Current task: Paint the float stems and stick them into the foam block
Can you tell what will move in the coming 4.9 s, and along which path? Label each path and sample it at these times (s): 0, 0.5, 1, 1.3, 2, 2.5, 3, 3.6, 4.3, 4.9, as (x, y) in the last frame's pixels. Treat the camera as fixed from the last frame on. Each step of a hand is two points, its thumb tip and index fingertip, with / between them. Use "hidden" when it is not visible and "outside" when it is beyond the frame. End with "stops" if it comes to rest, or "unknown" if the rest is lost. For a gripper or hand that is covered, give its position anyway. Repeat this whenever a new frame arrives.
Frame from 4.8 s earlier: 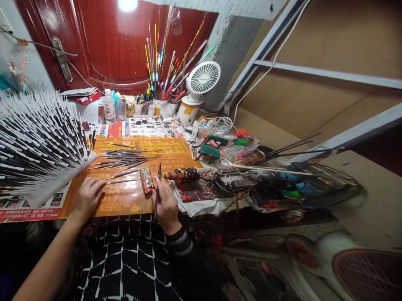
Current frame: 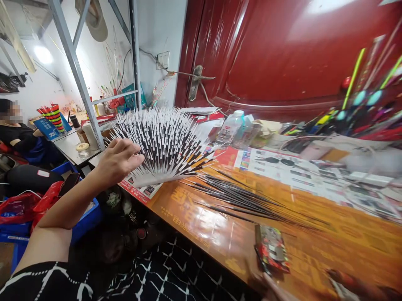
thin black paintbrush: hidden hidden (270, 280) outside outside (305, 269) (310, 275) (212, 252) stops
black and white float stem: (137, 152) (160, 154) (163, 156) hidden hidden hidden hidden hidden hidden hidden
black and white float stem: (227, 214) (227, 214) (227, 214) (227, 214) (223, 208) (220, 208) (227, 212) (227, 218) stops
left hand: (138, 157)/(142, 159) (161, 156)/(160, 158) (161, 155)/(166, 159) (182, 191)/(193, 193) (198, 196)/(199, 197) (197, 197)/(199, 197) (203, 200)/(204, 201) (205, 207)/(205, 207) stops

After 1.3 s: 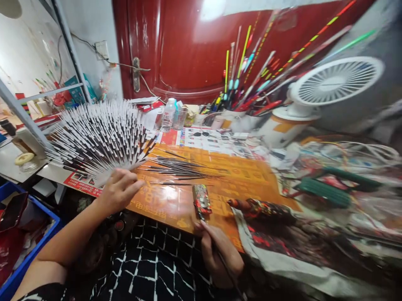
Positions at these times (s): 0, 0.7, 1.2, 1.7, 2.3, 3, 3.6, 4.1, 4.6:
thin black paintbrush: (217, 250) (223, 240) (218, 211) (221, 213) (169, 224) (169, 225) (168, 224) (237, 259) hidden
black and white float stem: (175, 184) (173, 185) (171, 185) (176, 187) (176, 191) (177, 192) (176, 192) (174, 189) (175, 183)
left hand: (136, 183)/(144, 182) (153, 182)/(154, 182) (152, 183)/(154, 182) (157, 184)/(159, 184) (159, 188)/(160, 188) (159, 188)/(160, 189) (159, 189)/(160, 189) (156, 186)/(158, 186) (156, 187)/(164, 183)
right hand: (204, 233)/(201, 223) (213, 226)/(214, 213) (213, 209)/(221, 192) (217, 212)/(223, 196) (166, 219)/(163, 208) (165, 219)/(162, 208) (165, 219)/(162, 207) (231, 252)/(229, 238) unknown

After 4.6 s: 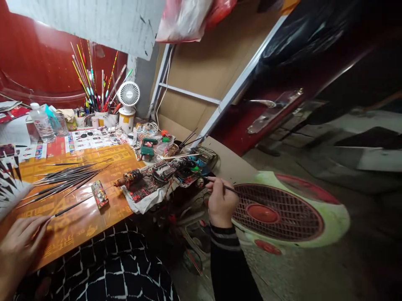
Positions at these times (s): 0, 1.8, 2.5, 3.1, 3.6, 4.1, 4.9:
thin black paintbrush: (219, 183) hidden (108, 236) stops

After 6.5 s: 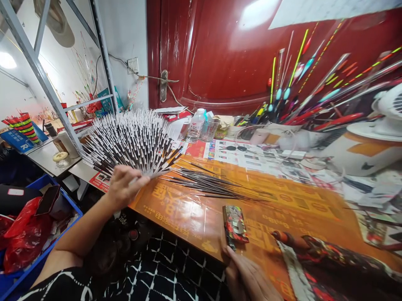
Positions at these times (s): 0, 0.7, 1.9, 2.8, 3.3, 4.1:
thin black paintbrush: (234, 255) (250, 281) (258, 239) (237, 262) (234, 263) (236, 265)
right hand: (230, 261)/(229, 250) (237, 261)/(236, 247) (250, 237)/(267, 220) (230, 249)/(234, 238) (224, 247)/(229, 236) (227, 248)/(230, 238)

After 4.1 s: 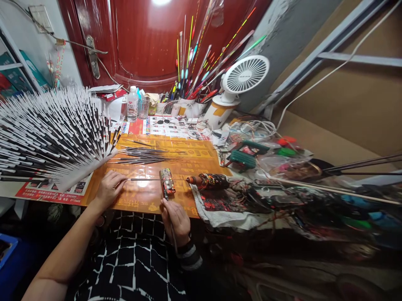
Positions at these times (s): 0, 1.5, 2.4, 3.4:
thin black paintbrush: (170, 217) (140, 218) (145, 230) (159, 228)
black and white float stem: (143, 179) (144, 183) (49, 160) hidden
left hand: (125, 180)/(128, 180) (128, 182)/(129, 183) (48, 170)/(60, 168) (121, 179)/(128, 177)
right hand: (164, 208)/(164, 200) (138, 213)/(132, 204) (140, 221)/(134, 219) (152, 218)/(149, 213)

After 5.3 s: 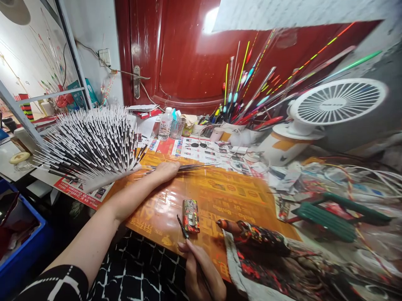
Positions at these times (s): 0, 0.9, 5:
bunch of black float stems: hidden (175, 166) (156, 187)

